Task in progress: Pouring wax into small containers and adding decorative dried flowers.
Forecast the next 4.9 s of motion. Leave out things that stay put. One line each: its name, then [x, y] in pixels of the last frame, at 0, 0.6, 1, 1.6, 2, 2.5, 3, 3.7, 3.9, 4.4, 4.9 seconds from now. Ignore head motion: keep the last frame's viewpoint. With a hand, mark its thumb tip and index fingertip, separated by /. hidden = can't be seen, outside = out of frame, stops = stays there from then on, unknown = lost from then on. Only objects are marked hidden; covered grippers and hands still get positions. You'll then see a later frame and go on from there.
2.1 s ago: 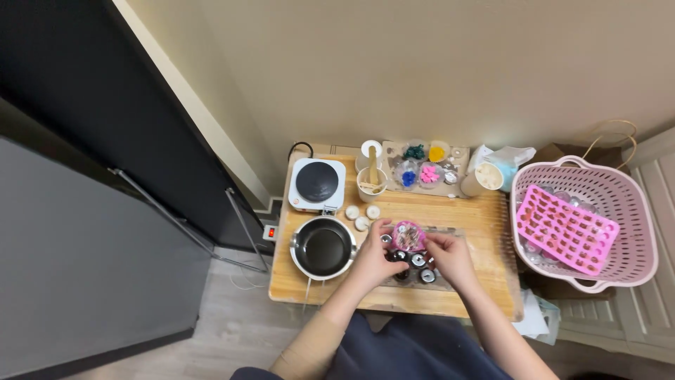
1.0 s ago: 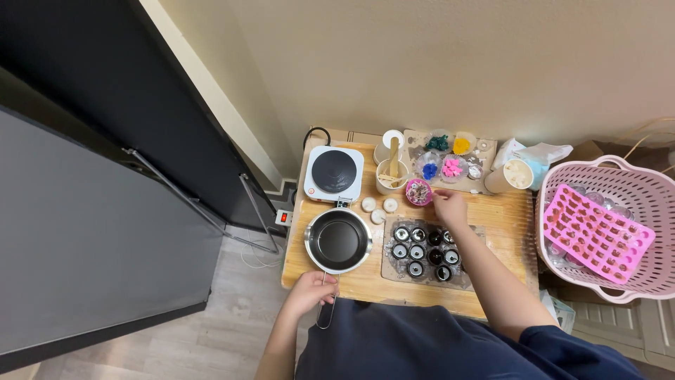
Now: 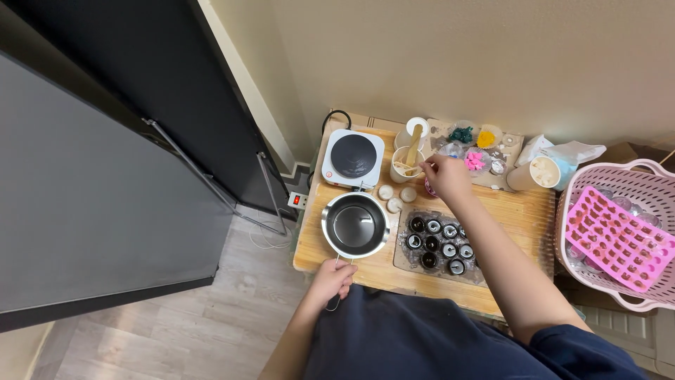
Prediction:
steel melting pot with wire handle: [354, 225] [368, 210] [385, 204] [398, 211] [404, 219] [399, 223] [395, 224] [380, 224] [381, 225] [384, 227] [391, 227]
small white plastic spoon: [410, 169] [415, 177] [421, 205] [460, 219] [493, 241] [491, 252] [484, 250] [505, 247] [501, 246] [510, 254] [529, 250]
left hand: [355, 266]/[347, 276] [368, 255]/[363, 267] [380, 251]/[374, 263] [393, 258]/[390, 271] [405, 266]/[403, 281] [407, 269]/[409, 281] [405, 269]/[407, 283] [392, 268]/[396, 279] [393, 269]/[398, 278] [396, 272]/[400, 282] [402, 272]/[404, 283]
right hand: [420, 165]/[426, 164] [441, 180]/[448, 179] [430, 216]/[442, 216] [439, 218]/[448, 218] [454, 222]/[463, 226] [443, 221]/[451, 231] [445, 219]/[451, 231] [470, 221]/[474, 234] [468, 224]/[473, 233] [461, 237]/[471, 237] [475, 232]/[483, 234]

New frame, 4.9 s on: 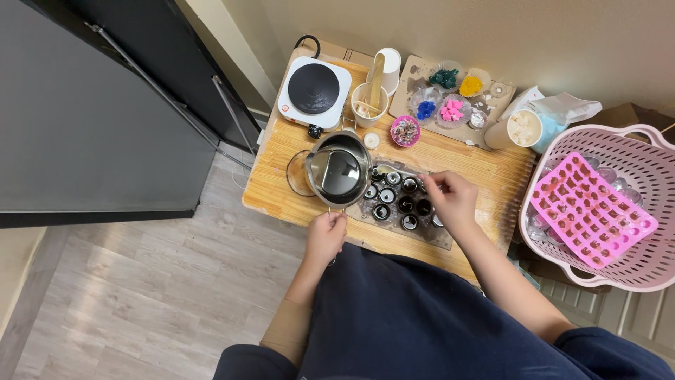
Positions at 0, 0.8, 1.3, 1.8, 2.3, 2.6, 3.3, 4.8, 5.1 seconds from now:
steel melting pot with wire handle: [340, 169] [363, 169] [364, 169] [359, 168] [357, 168] [358, 169] [372, 170] [380, 169] [378, 168]
small white plastic spoon: [402, 171] [391, 174] [391, 176] [413, 180] [416, 183] [413, 187] [418, 175] [432, 187] [437, 196]
left hand: [346, 215]/[347, 225] [364, 217]/[364, 223] [365, 216]/[364, 224] [360, 214]/[360, 222] [358, 215]/[358, 223] [359, 215]/[359, 225] [370, 217]/[370, 222] stops
right hand: [421, 178]/[429, 180] [414, 168]/[420, 181] [418, 169]/[423, 184] [440, 176]/[442, 191] [437, 185]/[443, 191] [427, 196]/[436, 198] [440, 183]/[447, 188] [459, 186]/[460, 199] [462, 195]/[464, 209]

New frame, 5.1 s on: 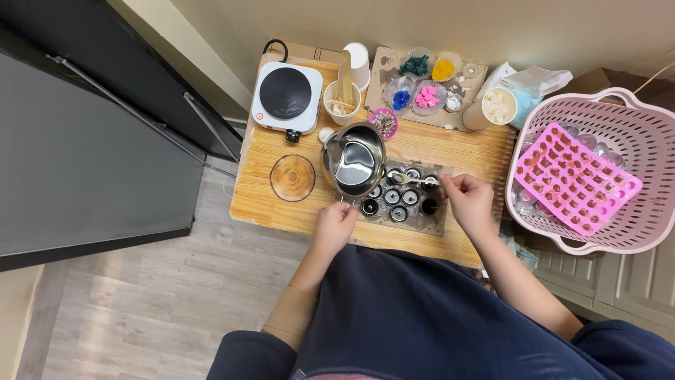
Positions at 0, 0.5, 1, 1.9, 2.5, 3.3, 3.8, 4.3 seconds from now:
steel melting pot with wire handle: [354, 159] [355, 162] [360, 162] [381, 165] [377, 163] [367, 164] stops
small white plastic spoon: [417, 180] [411, 184] [423, 172] [412, 173] [419, 171] [431, 178] [426, 182] [423, 181]
left hand: [355, 206]/[353, 215] [355, 210]/[354, 218] [360, 209]/[358, 217] [378, 213]/[373, 220] [373, 210]/[369, 217] [365, 211]/[362, 217] stops
right hand: [441, 177]/[445, 191] [422, 193]/[430, 194] [444, 181]/[451, 185] [433, 168]/[438, 181] [449, 167]/[450, 182] [453, 180]/[457, 190] [437, 191]/[445, 192] [434, 189]/[442, 192]

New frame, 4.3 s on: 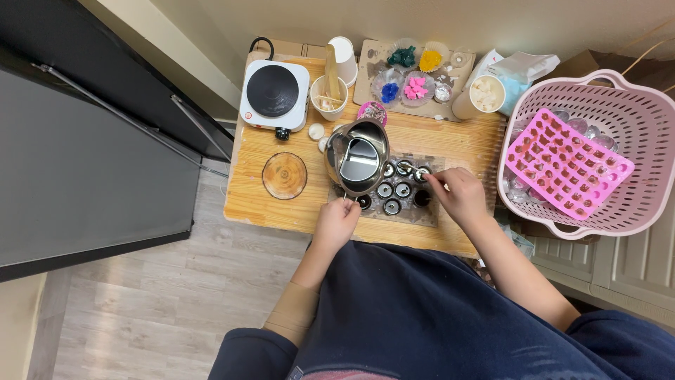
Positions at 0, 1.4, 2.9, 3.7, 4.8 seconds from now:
steel melting pot with wire handle: [358, 156] [358, 156] [368, 155] [393, 159] [381, 148]
small white plastic spoon: [416, 170] [416, 170] [428, 159] [418, 167] [442, 179]
left hand: [357, 203]/[356, 210] [358, 203]/[356, 212] [366, 202]/[362, 210] [384, 205]/[377, 215] [371, 196]/[369, 202]
right hand: [427, 178]/[436, 180] [426, 177]/[436, 179] [453, 166]/[463, 172] [443, 163]/[445, 179] [469, 183]/[467, 196]

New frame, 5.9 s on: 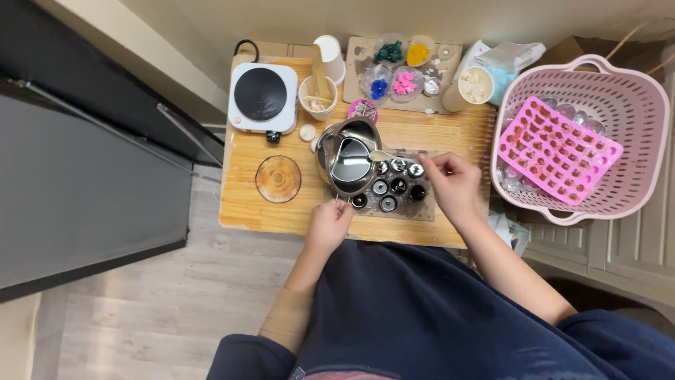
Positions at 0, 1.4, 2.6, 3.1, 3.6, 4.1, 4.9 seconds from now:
steel melting pot with wire handle: [349, 157] [299, 166] [301, 165] [308, 165] [320, 165] stops
small white plastic spoon: [395, 157] [340, 165] [351, 182] [357, 167] [352, 166] [352, 172] [381, 177]
left hand: [350, 204]/[348, 212] [313, 211]/[315, 220] [315, 210]/[316, 217] [320, 211]/[321, 219] [331, 211]/[331, 219] stops
right hand: [424, 158]/[428, 167] [361, 151]/[371, 166] [365, 187]/[374, 187] [380, 166]/[389, 170] [372, 159]/[380, 169] [375, 159]/[384, 174] [405, 169]/[413, 182]

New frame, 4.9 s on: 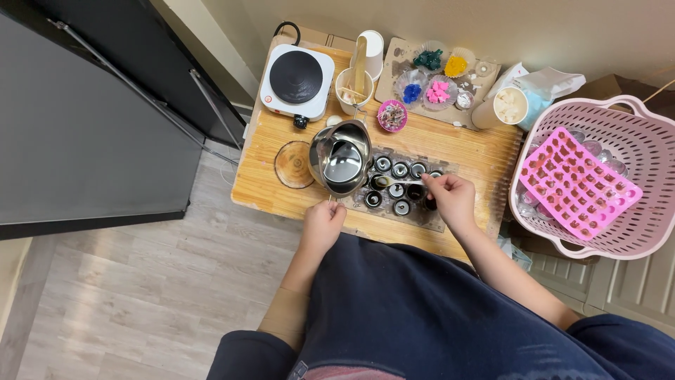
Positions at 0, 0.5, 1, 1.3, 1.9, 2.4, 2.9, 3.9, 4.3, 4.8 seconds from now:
steel melting pot with wire handle: [340, 157] [340, 157] [342, 158] [346, 157] [370, 160] [378, 163] [374, 162] [370, 158] [372, 159] [386, 163]
small white plastic spoon: [400, 182] [395, 182] [396, 181] [404, 175] [400, 167] [400, 174] [408, 178] [416, 194] [419, 194] [430, 180]
left hand: [343, 205]/[340, 212] [343, 205]/[342, 212] [345, 205]/[342, 213] [347, 204]/[345, 213] [365, 206]/[362, 211] [372, 208]/[366, 215] [369, 207]/[363, 215] [365, 205]/[362, 212] [366, 205]/[363, 212] [378, 209]/[372, 218]
right hand: [425, 177]/[430, 192] [412, 187]/[420, 190] [412, 190]/[420, 192] [427, 178]/[433, 184] [422, 166]/[427, 176] [426, 168]/[429, 183] [435, 173]/[438, 188] [432, 202]/[441, 205] [435, 203]/[443, 206] [457, 185]/[459, 196]

